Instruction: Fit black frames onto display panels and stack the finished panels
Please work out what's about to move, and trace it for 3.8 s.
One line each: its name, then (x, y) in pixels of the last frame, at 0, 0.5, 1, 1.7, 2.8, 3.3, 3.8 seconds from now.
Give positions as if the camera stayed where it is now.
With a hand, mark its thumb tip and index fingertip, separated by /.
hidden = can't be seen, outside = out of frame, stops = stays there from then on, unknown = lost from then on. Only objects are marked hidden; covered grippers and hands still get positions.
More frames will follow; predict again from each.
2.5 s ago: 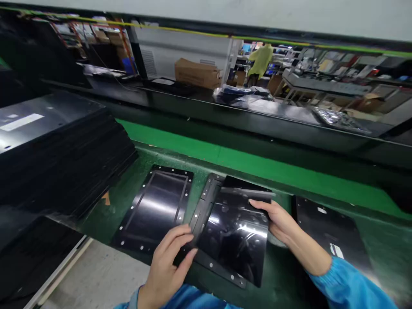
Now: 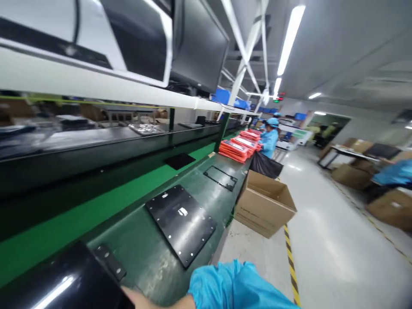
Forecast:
glossy black display panel: (64, 283) outside outside outside hidden outside outside
black frame base tray: (106, 264) (106, 264) (106, 264) (106, 264) (106, 264) (106, 264) outside

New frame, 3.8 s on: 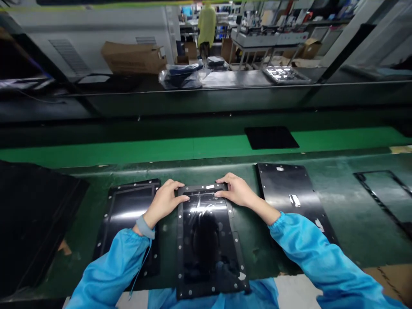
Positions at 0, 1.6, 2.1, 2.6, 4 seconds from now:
black frame cover plate: (129, 221) (141, 218) (118, 252) (180, 234) (260, 234)
black frame base tray: (209, 240) (181, 205) hidden hidden (261, 241)
left hand: (189, 196)/(186, 187) (101, 268)/(81, 268) outside/(108, 296) outside/(147, 295) (234, 251)/(230, 239)
right hand: (217, 195)/(217, 183) (136, 193)/(146, 173) (103, 228)/(124, 214) (194, 228)/(196, 206) (291, 225)/(289, 225)

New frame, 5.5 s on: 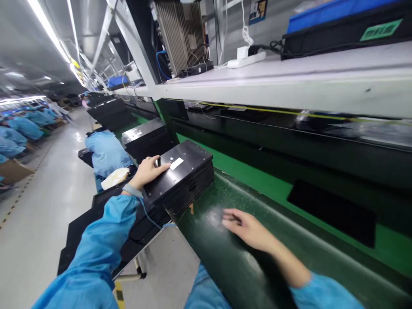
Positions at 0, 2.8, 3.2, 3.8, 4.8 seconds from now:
glossy black display panel: (333, 212) (281, 190) (286, 188) (293, 288) (324, 265)
black frame cover plate: (175, 167) hidden (230, 235) stops
black frame base tray: hidden (350, 254) outside hidden hidden
left hand: (170, 164)/(161, 157) (282, 198)/(261, 179) (273, 187)/(257, 186) outside/(258, 301) (313, 279)/(317, 282)
right hand: (226, 222)/(224, 213) outside (314, 308)/(315, 305) (302, 283)/(292, 284) outside

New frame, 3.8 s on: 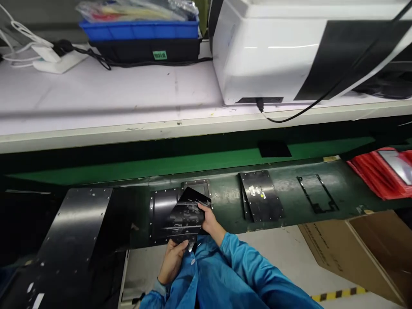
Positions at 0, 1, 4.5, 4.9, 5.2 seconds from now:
glossy black display panel: (187, 216) (191, 198) (196, 207) (196, 204) (196, 203)
left hand: (187, 241)/(184, 231) (194, 203)/(196, 202) (185, 209)/(186, 215) (186, 209)/(187, 212) (189, 208)/(187, 211)
right hand: (195, 205)/(194, 208) (214, 204)/(210, 202) (202, 201)/(200, 205) (203, 203)/(205, 199) (209, 209)/(208, 203)

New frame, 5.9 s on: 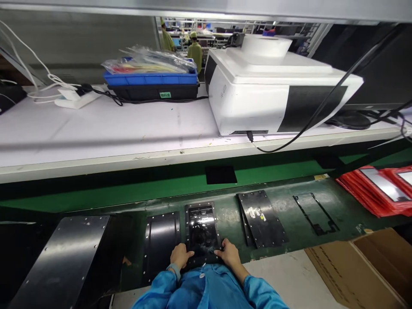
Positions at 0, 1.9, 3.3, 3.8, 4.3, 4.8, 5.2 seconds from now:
glossy black display panel: (202, 231) (202, 219) (202, 226) (202, 226) hidden hidden hidden
black frame cover plate: (162, 245) hidden (170, 239) (178, 239) (194, 234) (200, 231) (234, 227)
black frame base tray: (202, 233) (201, 214) (201, 226) (201, 226) (201, 226) (201, 236) (236, 231)
left hand: (191, 252)/(187, 254) (190, 208)/(187, 207) (162, 266)/(161, 274) (167, 236)/(167, 239) (181, 232)/(181, 233) (186, 233)/(186, 228) (214, 233)/(214, 228)
right hand: (218, 253)/(222, 248) (209, 209)/(210, 205) (161, 242)/(166, 243) (188, 224)/(190, 232) (206, 225)/(206, 232) (213, 226)/(213, 229) (247, 212)/(252, 218)

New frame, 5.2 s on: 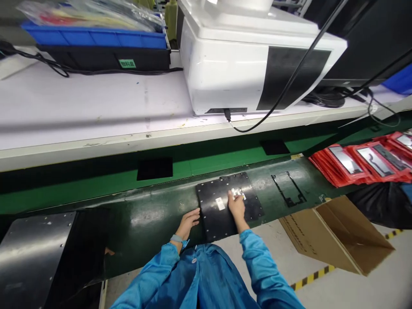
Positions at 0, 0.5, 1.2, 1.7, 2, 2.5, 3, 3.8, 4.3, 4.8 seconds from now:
glossy black display panel: (155, 168) (155, 168) (155, 168) (155, 168) (155, 168) (155, 168) (155, 168) (100, 173) (99, 171) (134, 227)
black frame cover plate: (218, 209) (245, 196) hidden hidden hidden hidden hidden hidden hidden (227, 199)
black frame base tray: (218, 213) (244, 199) hidden hidden hidden hidden hidden hidden hidden hidden
black frame cover plate: (32, 257) (32, 257) (44, 250) (113, 220) (148, 205) (136, 214) (132, 229) (125, 229) stops
black frame base tray: hidden hidden hidden (116, 222) (149, 197) (133, 205) (157, 217) (175, 208) stops
left hand: (197, 217)/(197, 211) (162, 223)/(162, 225) (2, 274)/outside (88, 237)/(77, 234) (151, 225)/(147, 209) (124, 226)/(136, 223) (107, 236)/(116, 235) (120, 245)/(122, 238) (115, 243)/(121, 238) (117, 230)/(137, 219)
right hand: (229, 194)/(234, 199) (251, 185)/(256, 191) (82, 229)/(93, 229) (102, 215)/(117, 204) (141, 209)/(152, 203) (124, 214)/(139, 207) (149, 206)/(151, 202) (122, 177)/(121, 160) (111, 169)/(120, 167) (164, 221)/(169, 224)

